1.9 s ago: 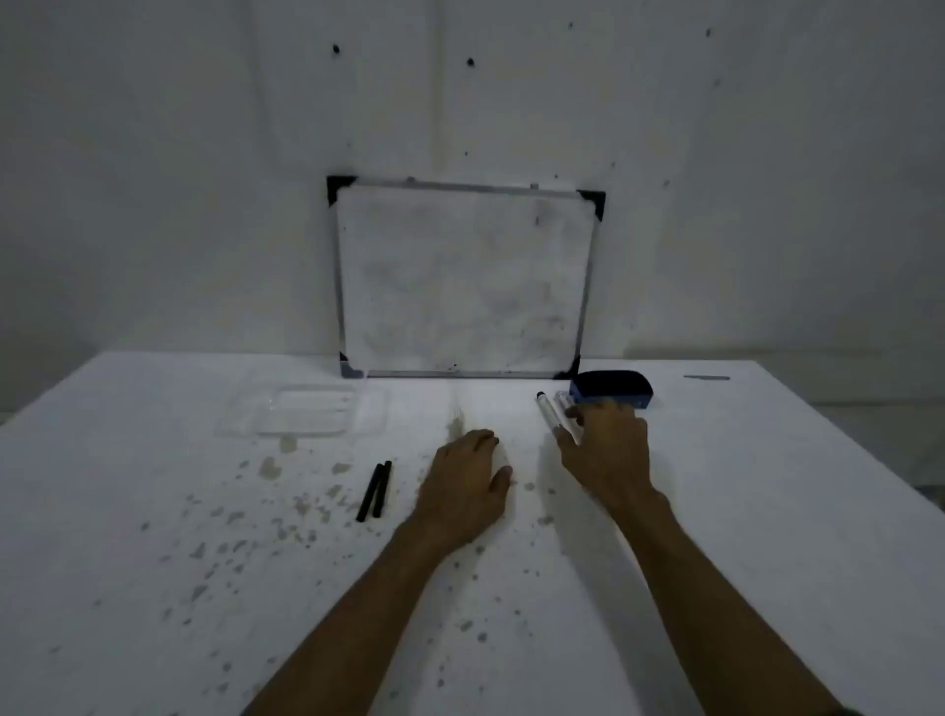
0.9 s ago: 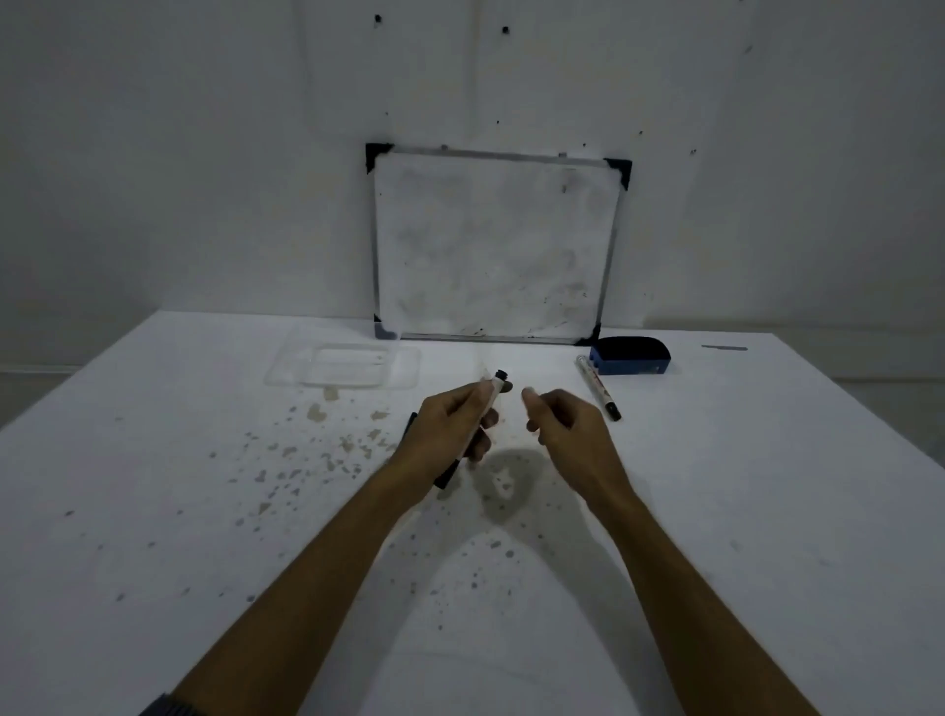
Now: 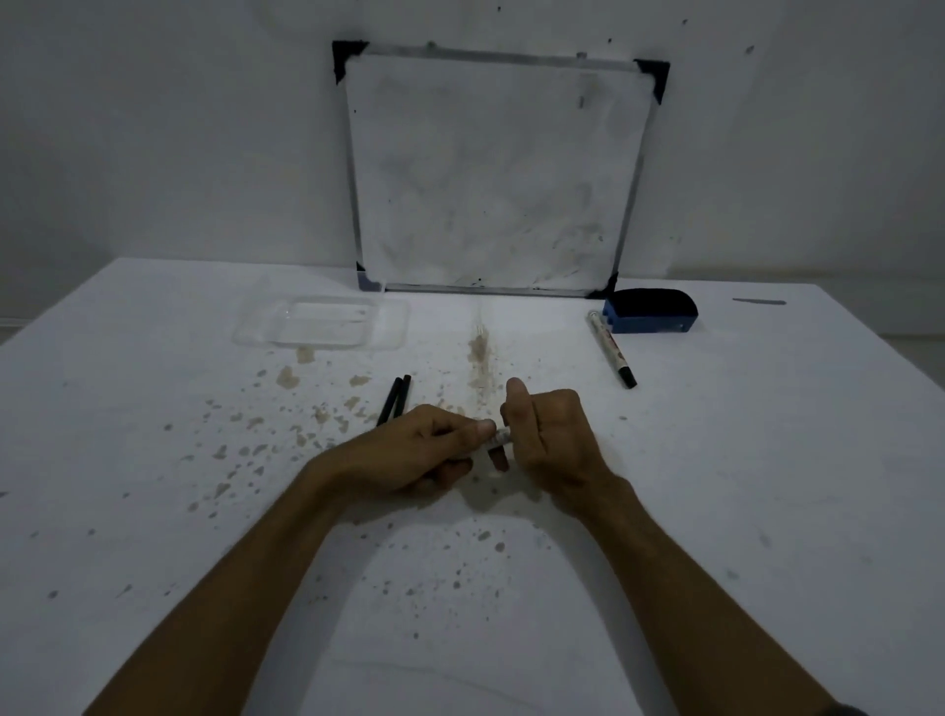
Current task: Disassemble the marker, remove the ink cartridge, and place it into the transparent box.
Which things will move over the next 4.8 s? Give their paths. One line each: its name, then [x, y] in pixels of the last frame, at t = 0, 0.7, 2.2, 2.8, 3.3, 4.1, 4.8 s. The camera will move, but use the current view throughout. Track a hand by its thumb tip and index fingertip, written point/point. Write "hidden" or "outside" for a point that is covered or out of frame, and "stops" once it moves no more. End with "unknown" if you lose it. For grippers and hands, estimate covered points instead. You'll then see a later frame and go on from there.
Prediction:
white marker with black cap: [495, 438] [490, 445] [457, 391] [440, 386] [493, 371] [462, 388] [549, 373]
left hand: [491, 412]/[479, 466] [494, 418]/[494, 468] [449, 371]/[473, 403] [419, 355]/[436, 357] [453, 355]/[484, 372] [438, 377]/[491, 388] [471, 403]/[502, 408]
right hand: [505, 383]/[503, 433] [501, 383]/[507, 431] [542, 363]/[537, 406] [490, 414]/[484, 367] [495, 362]/[473, 371] [442, 393]/[445, 391] [549, 352]/[528, 374]

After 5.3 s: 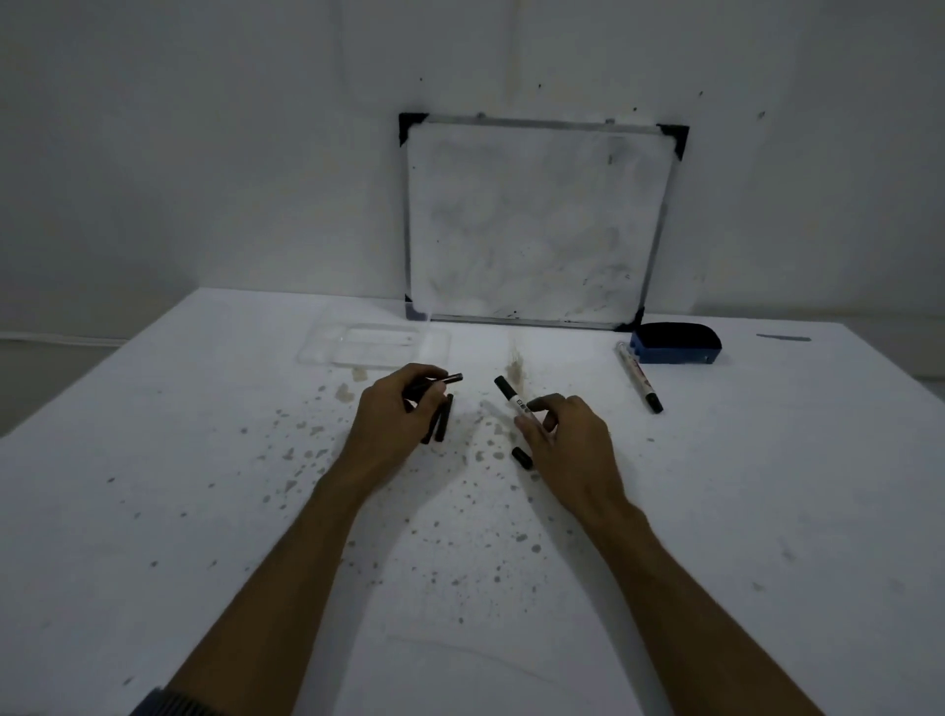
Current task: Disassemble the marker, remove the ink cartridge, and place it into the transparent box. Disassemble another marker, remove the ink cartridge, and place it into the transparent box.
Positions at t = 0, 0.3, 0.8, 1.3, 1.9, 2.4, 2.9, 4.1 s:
white marker with black cap: [527, 413] [529, 419] [522, 420] [522, 420] [522, 420] [522, 420] [491, 394] [394, 402]
grey ink cartridge: [442, 381] [430, 389] [390, 301] [396, 327] [375, 352] stops
left hand: [436, 384]/[443, 374] [428, 390]/[432, 383] [384, 306]/[387, 300] [390, 329]/[393, 324] [447, 352]/[454, 342] [475, 412]/[477, 398] [477, 405]/[475, 384] [400, 385]/[407, 390]
right hand: [522, 415]/[531, 404] [521, 416]/[533, 411] [450, 354]/[458, 365] [456, 351]/[459, 343] [479, 365]/[482, 363] [534, 426]/[545, 415] [520, 387]/[520, 377] [434, 413]/[451, 409]

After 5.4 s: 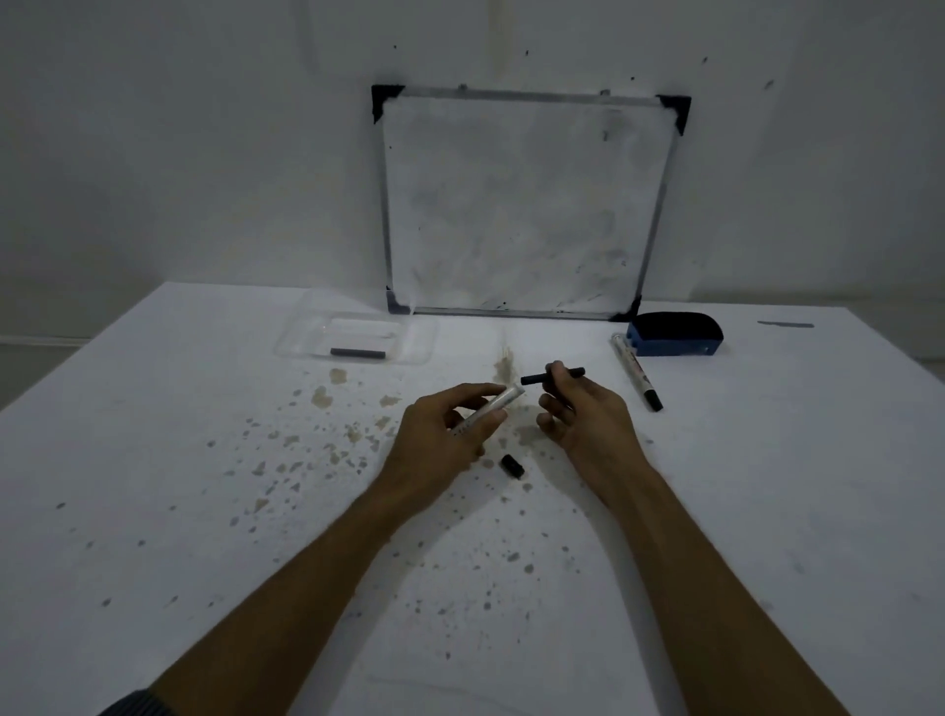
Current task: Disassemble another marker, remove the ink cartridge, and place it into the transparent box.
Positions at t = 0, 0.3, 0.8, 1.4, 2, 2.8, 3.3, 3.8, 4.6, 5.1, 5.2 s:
white marker with black cap: [480, 413] [485, 418] [483, 400] [484, 414] [496, 423] [495, 420] [496, 411] [504, 375] [506, 320] [509, 331] [509, 331]
black marker end cap: [512, 466] [512, 466] [512, 466] [525, 421] [539, 396] [533, 398] [520, 401] [472, 332] [467, 316] [467, 326] [467, 326]
left hand: [501, 410]/[500, 383] [506, 413]/[504, 387] [484, 393]/[496, 400] [491, 400]/[505, 408] [502, 411]/[519, 409] [497, 411]/[517, 427] [498, 402]/[507, 434] [493, 349]/[502, 357] [496, 407]/[472, 381] [518, 407]/[508, 390] [553, 420]/[539, 394]
right hand: [554, 367]/[541, 376] [549, 372]/[563, 357] [528, 384]/[510, 364] [528, 424]/[525, 416] [548, 393]/[530, 386] [542, 396]/[525, 384] [533, 385]/[517, 369] [515, 390]/[526, 373] [518, 322]/[522, 311] [558, 378]/[553, 358] [602, 380]/[606, 359]

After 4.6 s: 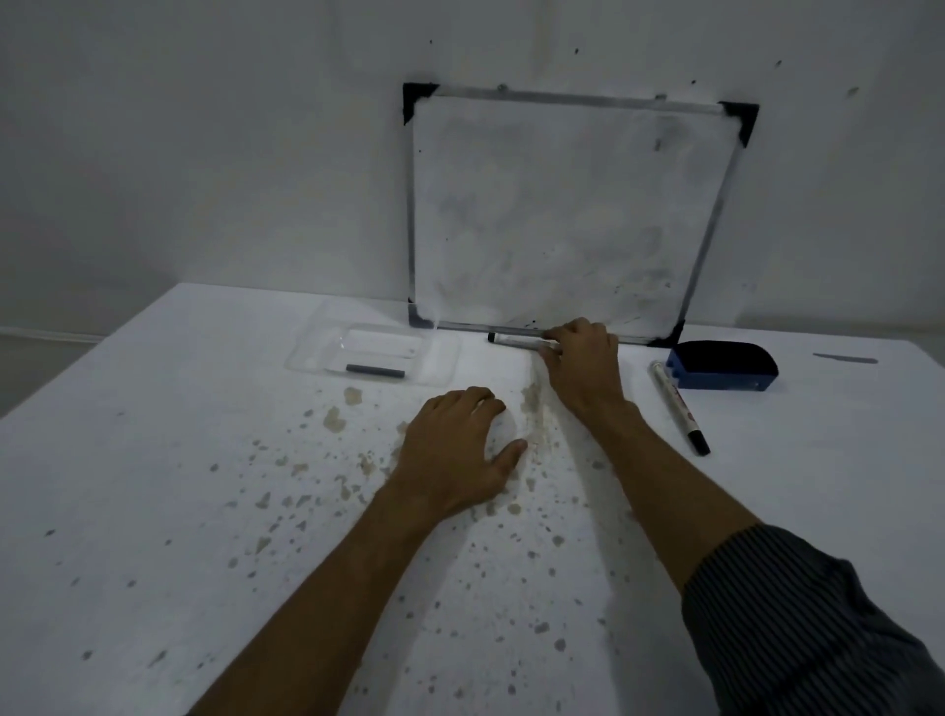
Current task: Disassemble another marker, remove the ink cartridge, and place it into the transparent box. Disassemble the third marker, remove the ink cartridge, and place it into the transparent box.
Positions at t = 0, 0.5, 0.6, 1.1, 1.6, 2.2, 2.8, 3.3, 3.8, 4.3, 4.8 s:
marker with red label: [681, 407] [681, 407] [681, 407] [677, 408] [549, 416] [571, 468] [564, 512] [589, 501] [573, 479] [530, 437] [516, 454]
small marker end plug: hidden hidden hidden [641, 363] [515, 338] hidden hidden hidden hidden [587, 433] [550, 464]
left hand: [520, 442]/[495, 410] [546, 445]/[534, 423] [585, 463]/[569, 430] [590, 470]/[576, 430] [518, 380]/[545, 373] [565, 462]/[569, 444] [553, 472]/[565, 510] [579, 484]/[599, 489] [563, 482]/[577, 442] [532, 426]/[545, 411] [510, 415]/[522, 422]
right hand: [546, 344]/[550, 332] [590, 413]/[586, 389] [640, 418]/[645, 393] [684, 428]/[686, 427] [555, 442]/[549, 434] [602, 414]/[587, 445] [597, 429]/[597, 496] [618, 427]/[611, 488] [613, 429]/[599, 483] [596, 418]/[597, 425] [556, 468]/[561, 451]

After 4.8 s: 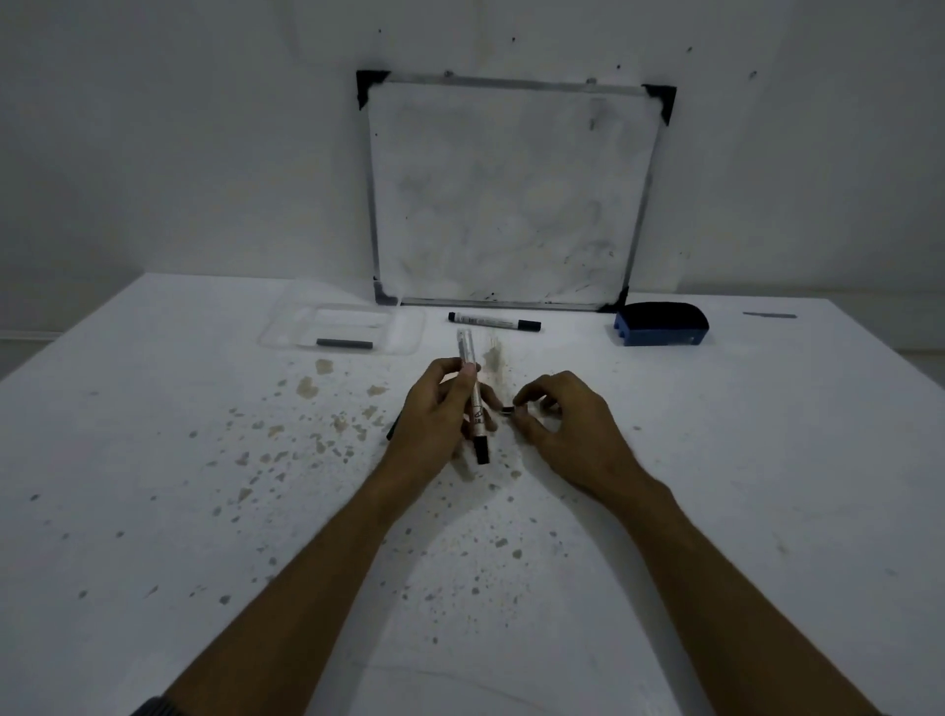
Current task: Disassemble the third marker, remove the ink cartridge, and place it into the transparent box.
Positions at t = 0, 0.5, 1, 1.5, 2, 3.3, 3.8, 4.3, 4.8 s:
marker with red label: [474, 397] [499, 369] [496, 387] [486, 390] [550, 376] [459, 420] stops
dark ink cartridge: hidden hidden hidden hidden [486, 400] [358, 399] [343, 292] [342, 319] [342, 319]
left hand: [467, 364]/[480, 372] [484, 359]/[491, 365] [460, 379]/[509, 382] [455, 377]/[496, 371] [483, 393]/[510, 405] [357, 402]/[357, 396] [342, 295]/[346, 289] [346, 311]/[352, 297] [404, 392]/[406, 363]
right hand: [513, 413]/[517, 398] [515, 367]/[495, 368] [497, 379]/[494, 370] [475, 393]/[478, 383] [556, 357]/[544, 387] [439, 370]/[462, 375] [419, 340]/[415, 339] [419, 334]/[412, 334] [460, 385]/[478, 382]

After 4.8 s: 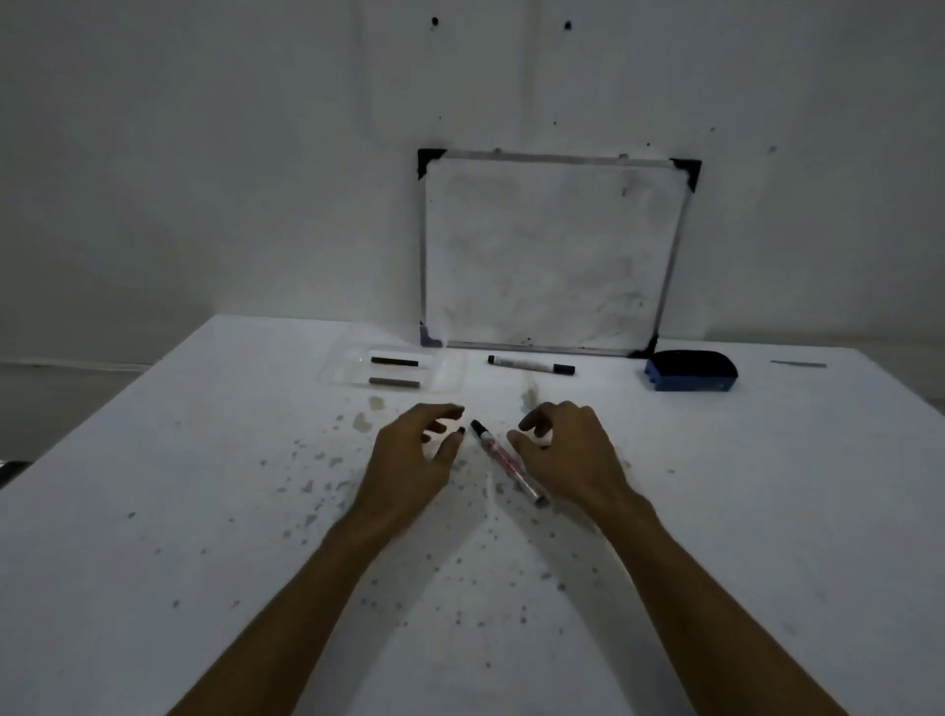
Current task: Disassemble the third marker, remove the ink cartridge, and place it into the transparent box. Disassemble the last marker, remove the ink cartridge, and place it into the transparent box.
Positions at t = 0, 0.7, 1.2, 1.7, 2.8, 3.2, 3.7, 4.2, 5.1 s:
marker with red label: [509, 464] [477, 441] [404, 429] [462, 434] [496, 433] [497, 432] [510, 445] [513, 442] [492, 436]
small marker end plug: [546, 446] [546, 446] [546, 446] [546, 446] [546, 446] [546, 432] [547, 417] [544, 418] [498, 376]
black ink cartridge: hidden hidden [452, 453] [547, 394] hidden hidden hidden hidden hidden
left hand: [458, 434]/[459, 407] [465, 449]/[465, 422] [412, 423]/[420, 409] [484, 406]/[496, 408] [502, 423]/[509, 413] [502, 425]/[510, 415] [518, 437]/[526, 423] [514, 436]/[524, 439] [495, 399]/[508, 404]
right hand: [508, 430]/[523, 427] [488, 424]/[486, 436] [462, 455]/[458, 447] [567, 392]/[555, 387] [554, 419]/[545, 402] [553, 433]/[550, 423] [560, 409]/[543, 403] [551, 414]/[536, 403] [532, 406]/[538, 389]

